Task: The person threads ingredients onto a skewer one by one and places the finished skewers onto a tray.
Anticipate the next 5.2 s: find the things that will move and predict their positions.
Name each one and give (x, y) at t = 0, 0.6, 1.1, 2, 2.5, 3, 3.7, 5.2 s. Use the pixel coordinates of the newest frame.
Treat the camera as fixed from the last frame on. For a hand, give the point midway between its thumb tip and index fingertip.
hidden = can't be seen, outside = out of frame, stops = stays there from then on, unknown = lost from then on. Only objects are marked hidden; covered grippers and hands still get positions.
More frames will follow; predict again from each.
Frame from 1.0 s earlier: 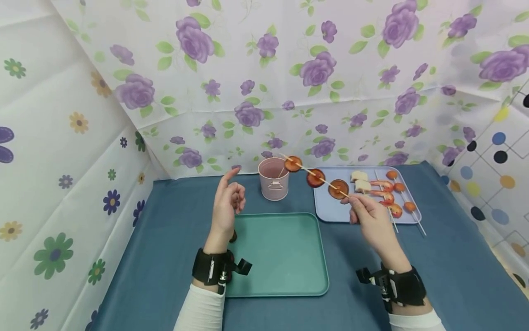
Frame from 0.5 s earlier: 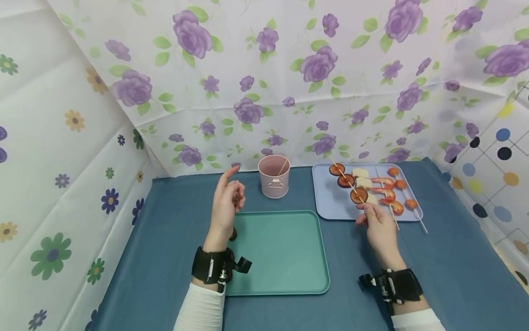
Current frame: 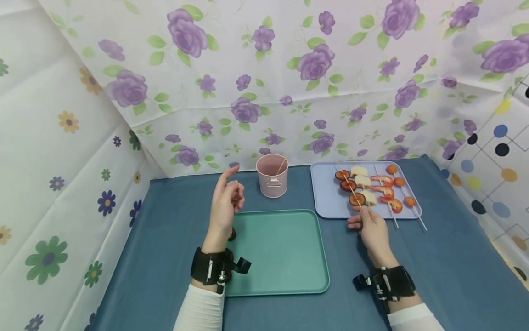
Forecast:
wooden skewer stick: (281, 166) (281, 166) (281, 166) (281, 166) (281, 166) hidden hidden (249, 189)
left hand: (234, 172) (235, 173) (236, 174) (249, 159) (271, 147) (288, 142) (283, 148) (235, 184)
right hand: (353, 206) (347, 210) (345, 217) (322, 194) (284, 162) (281, 163) (280, 165) (289, 186)

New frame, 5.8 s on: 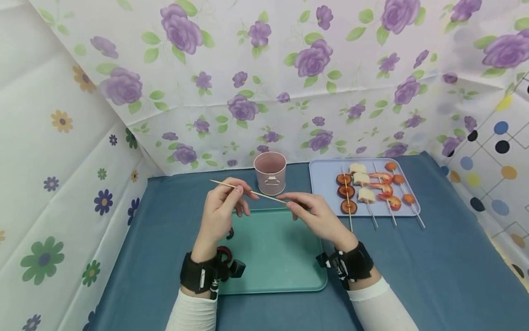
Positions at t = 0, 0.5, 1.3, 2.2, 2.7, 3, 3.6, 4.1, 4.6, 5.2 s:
wooden skewer stick: (252, 192) (254, 193) (267, 176) (268, 174) (275, 170) (274, 169) (265, 188) (263, 189) (264, 187) (258, 184)
dark red octopus tentacle: (223, 271) (223, 271) (223, 271) (224, 271) (234, 243) (234, 185) (219, 173) (223, 171) (227, 168) (279, 188)
left hand: (244, 188) (245, 188) (233, 236) (219, 267) (232, 240) (231, 185) (213, 172) (216, 170) (216, 168) (269, 189)
right hand: (280, 200) (283, 204) (294, 196) (296, 195) (299, 192) (300, 192) (298, 201) (294, 202) (292, 201) (286, 202)

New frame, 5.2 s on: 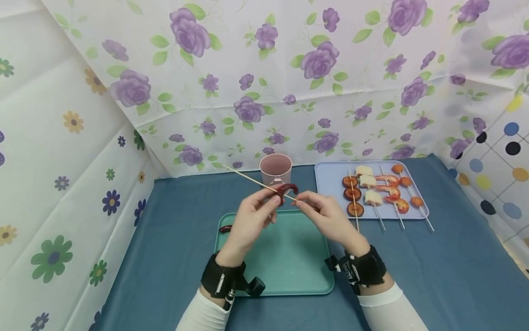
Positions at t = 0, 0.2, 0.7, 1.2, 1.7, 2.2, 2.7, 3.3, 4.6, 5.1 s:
wooden skewer stick: (264, 185) (265, 187) (263, 186) (266, 183) (267, 181) (268, 179) (274, 169) (270, 174) (276, 174) (273, 181)
dark red octopus tentacle: (286, 188) (290, 190) (288, 189) (290, 188) (297, 193) (300, 196) (304, 188) (301, 191) (305, 189) (305, 192)
dark red octopus tentacle: (227, 252) (227, 252) (227, 252) (227, 252) (227, 252) (227, 252) (227, 252) (229, 251) (237, 212) (216, 169)
left hand: (276, 189) (282, 194) (279, 191) (279, 191) (279, 192) (274, 189) (236, 190) (227, 247) (237, 216) (214, 170)
right hand: (292, 203) (292, 204) (292, 204) (294, 202) (296, 201) (296, 201) (302, 199) (300, 203) (306, 200) (308, 204)

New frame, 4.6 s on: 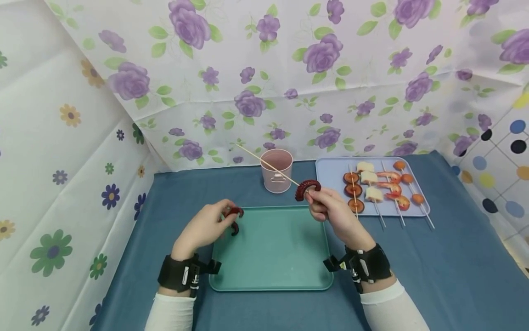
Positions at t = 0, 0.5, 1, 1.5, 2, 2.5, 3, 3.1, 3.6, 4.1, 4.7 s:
wooden skewer stick: (276, 170) (274, 177) (269, 190) (268, 187) (270, 187) (270, 186) (268, 187) (268, 186) (270, 184) (275, 179) (274, 180)
dark red octopus tentacle: (236, 211) (215, 169) (223, 168) (228, 167) (230, 166) (255, 173) (279, 184) (279, 184) (281, 183) stops
left hand: (237, 212) (214, 166) (217, 169) (221, 168) (224, 168) (248, 178) (271, 190) (271, 189) (270, 187) (261, 186) (231, 218)

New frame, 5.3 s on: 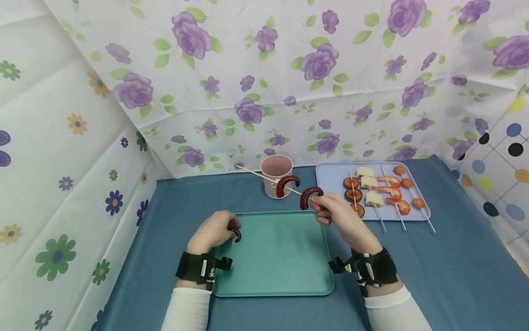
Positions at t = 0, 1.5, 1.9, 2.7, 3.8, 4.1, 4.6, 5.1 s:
wooden skewer stick: (276, 183) (269, 195) stops
dark red octopus tentacle: (309, 192) (303, 199) (302, 199) (304, 200) (303, 200) (304, 200) (301, 201) (298, 200)
dark red octopus tentacle: (285, 181) (279, 193) (281, 197) (285, 204) (284, 206) (284, 206) (282, 207) (279, 204)
dark red octopus tentacle: (236, 231) (221, 181) (226, 180) (228, 179) (234, 185) (233, 184) (246, 189) (253, 189)
left hand: (235, 228) (223, 181) (227, 183) (227, 182) (231, 184) (234, 194) (248, 199) (271, 200)
right hand: (312, 204) (307, 210) (306, 211) (307, 210) (307, 210) (308, 210) (305, 211) (300, 211)

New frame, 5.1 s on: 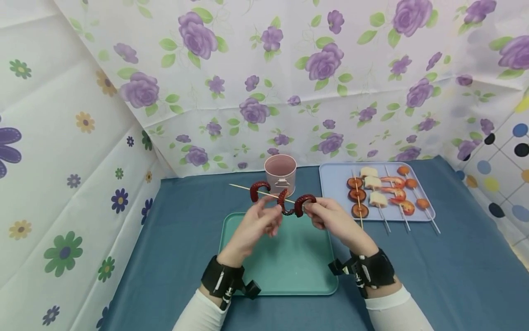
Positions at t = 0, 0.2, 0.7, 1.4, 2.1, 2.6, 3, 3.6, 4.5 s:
wooden skewer stick: (274, 196) (273, 197) (269, 203) (274, 199) (273, 198) (274, 196) (273, 199) (273, 201) (302, 186)
dark red octopus tentacle: (303, 200) (302, 201) (298, 205) (301, 201) (302, 201) (303, 199) (302, 200) (302, 202) (335, 194)
dark red octopus tentacle: (283, 203) (282, 200) (282, 201) (287, 195) (280, 193) (281, 197) (281, 195) (281, 193) (313, 185)
dark red octopus tentacle: (258, 188) (257, 189) (252, 194) (258, 189) (259, 188) (260, 187) (259, 189) (258, 191) (291, 176)
right hand: (304, 210) (304, 211) (300, 213) (302, 211) (304, 210) (305, 210) (304, 211) (304, 212) (337, 205)

